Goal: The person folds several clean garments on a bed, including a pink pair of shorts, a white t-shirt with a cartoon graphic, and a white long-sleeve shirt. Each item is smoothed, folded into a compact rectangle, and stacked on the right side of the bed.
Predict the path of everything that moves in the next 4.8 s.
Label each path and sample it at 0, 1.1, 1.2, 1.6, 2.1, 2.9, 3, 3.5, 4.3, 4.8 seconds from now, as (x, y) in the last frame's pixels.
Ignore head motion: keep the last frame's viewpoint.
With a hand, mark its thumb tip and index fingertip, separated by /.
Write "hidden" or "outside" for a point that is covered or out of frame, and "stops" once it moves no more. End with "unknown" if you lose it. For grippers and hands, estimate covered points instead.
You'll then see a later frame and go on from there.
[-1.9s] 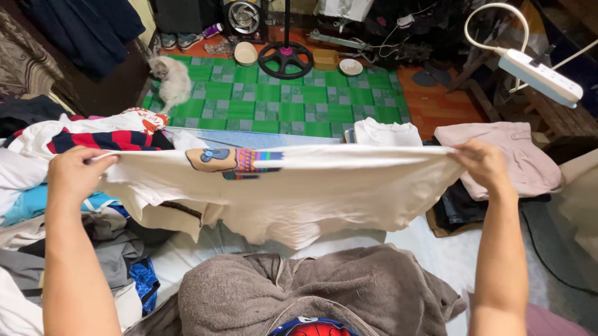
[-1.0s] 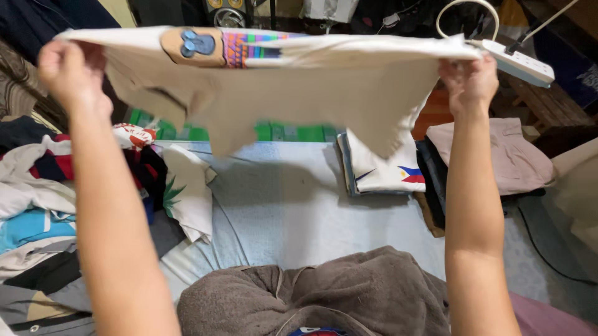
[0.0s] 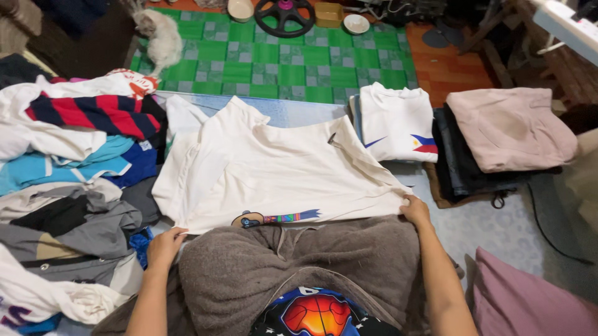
white shirt with cartoon graphic: (280, 175) (282, 178) (282, 174) (280, 169) (282, 168) (275, 168) (275, 170) (267, 175) (265, 181) (273, 175)
left hand: (186, 233)/(186, 230) (256, 194)/(254, 180) (249, 192)/(248, 184) (240, 168)/(246, 164) (233, 174)/(233, 167) (222, 176)/(222, 169) (221, 172)/(222, 166) (209, 191)/(198, 180) (173, 238)/(176, 226) (256, 195)/(252, 180)
right hand: (397, 204)/(402, 191) (333, 198)/(331, 195) (337, 193)/(334, 190) (333, 182)/(330, 178) (369, 177)/(371, 174) (384, 178)/(393, 172) (391, 177)/(400, 173) (323, 208)/(321, 192) (304, 224)/(287, 216) (332, 181)/(325, 172)

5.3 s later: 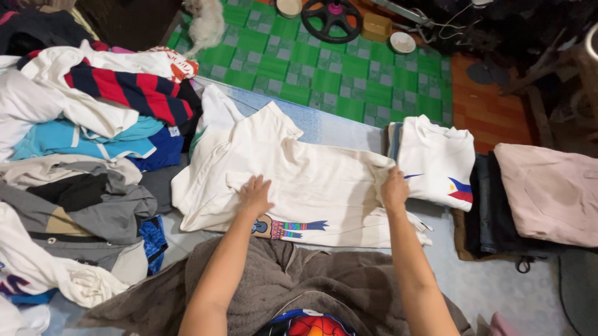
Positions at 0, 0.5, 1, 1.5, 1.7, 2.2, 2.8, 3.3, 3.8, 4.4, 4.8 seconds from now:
white shirt with cartoon graphic: (297, 185) (296, 187) (293, 188) (291, 187) (292, 188) (292, 188) (294, 185) (297, 187) (297, 182) (288, 204) (287, 207)
left hand: (272, 205)/(268, 180) (235, 192)/(236, 172) (225, 183)/(226, 182) (230, 189)/(234, 183) (233, 186)/(238, 185) (228, 230)/(229, 216) (254, 160)/(254, 156) (268, 135)/(249, 115) (244, 114)/(244, 110) (207, 215)/(209, 213) (200, 218)/(205, 219)
right hand: (389, 172)/(391, 169) (276, 195)/(272, 178) (274, 188)/(273, 184) (271, 199)/(267, 193) (273, 204)/(266, 198) (268, 231)/(259, 216) (347, 186)/(348, 174) (370, 162)/(381, 161) (414, 166)/(416, 161) (417, 223)/(409, 224) (421, 230)/(415, 228)

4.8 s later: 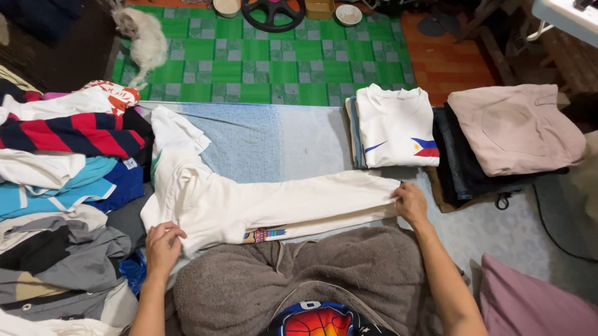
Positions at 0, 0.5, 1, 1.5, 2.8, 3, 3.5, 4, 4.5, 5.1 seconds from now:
left hand: (177, 238)/(182, 238) (180, 225)/(176, 219) (354, 209)/(348, 184) (373, 215)/(368, 187) (356, 218)/(371, 199) (359, 227)/(374, 208) (364, 234)/(379, 207) (366, 232)/(375, 203) (378, 214)/(365, 191) (377, 222)/(368, 195)
right hand: (398, 199)/(392, 199) (388, 180)/(397, 174) (376, 175)/(386, 175) (374, 175)/(377, 179) (392, 210)/(397, 184) (398, 215)/(399, 193) (390, 198)/(389, 189) (393, 195)/(392, 191) (377, 203)/(374, 193) (389, 187)/(387, 186)

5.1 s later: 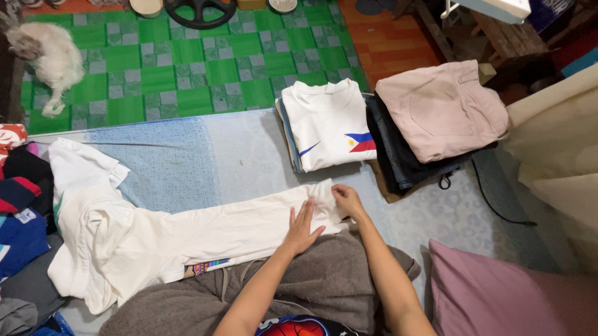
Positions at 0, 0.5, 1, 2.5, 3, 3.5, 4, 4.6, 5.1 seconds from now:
left hand: (324, 227)/(312, 200) (326, 229)/(319, 203) (326, 231)/(320, 203) (342, 217)/(336, 192) (336, 207)/(335, 189) (337, 212)/(329, 188) (312, 226)/(304, 199) (237, 233)/(217, 212) (138, 218)/(144, 206)
right hand: (332, 188)/(330, 186) (327, 193)/(327, 197) (329, 196)/(328, 193) (340, 189)/(335, 189) (343, 189)/(345, 171) (349, 208)/(353, 189) (312, 228)/(308, 199) (310, 236)/(304, 195) (292, 220)/(298, 200)

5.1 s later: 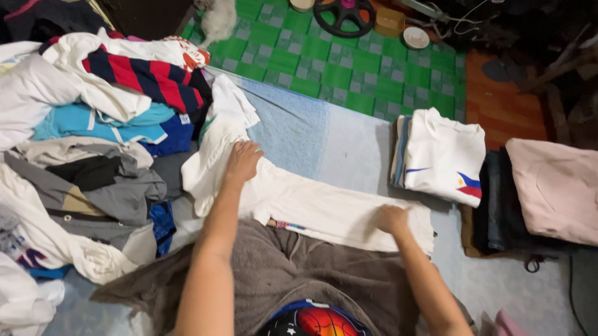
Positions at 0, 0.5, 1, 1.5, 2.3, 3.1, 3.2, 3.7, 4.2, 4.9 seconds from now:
white shirt with cartoon graphic: (299, 203) (302, 204) (305, 200) (307, 199) (297, 196) (301, 199) (304, 200) (279, 186) (273, 185) (270, 184)
left hand: (254, 161)/(262, 153) (246, 178)/(259, 154) (239, 152)/(240, 145) (232, 132)/(224, 126) (239, 153)/(230, 130) (349, 240)/(338, 206) (352, 242)/(339, 207) (370, 257)/(361, 233) (362, 257)/(360, 244) (318, 200)/(313, 183)
right hand: (373, 222)/(384, 206) (260, 172)/(265, 158) (269, 159)/(268, 160) (269, 161)/(274, 145) (292, 193)/(290, 180) (422, 228)/(426, 226) (427, 227)/(429, 221) (352, 193)/(358, 180) (295, 199)/(300, 186) (320, 200)/(325, 182)

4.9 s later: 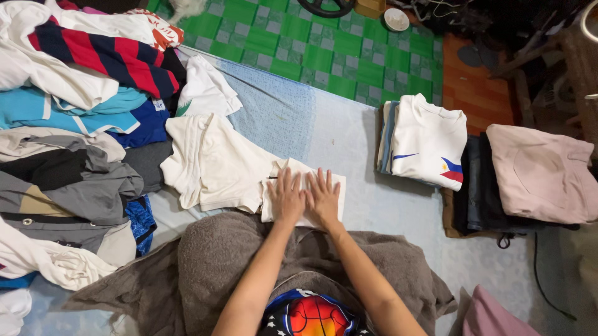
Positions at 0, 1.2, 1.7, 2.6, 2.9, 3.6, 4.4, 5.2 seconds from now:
white shirt with cartoon graphic: (252, 175) (259, 181) (339, 191) (303, 182) (305, 183) (305, 180) (308, 172) (311, 186)
left hand: (302, 192)/(297, 174) (299, 204)/(283, 186) (367, 241)/(363, 203) (317, 205)/(327, 206) (318, 205)/(315, 213) (279, 182)/(275, 166) (308, 168)/(293, 155) (277, 167)/(284, 171)
right hand: (305, 191)/(309, 173) (332, 205)/(333, 200) (415, 202)/(415, 195) (301, 186)/(298, 174) (349, 188)/(360, 177) (333, 193)/(346, 184) (335, 181)/(335, 160) (309, 235)/(298, 214)

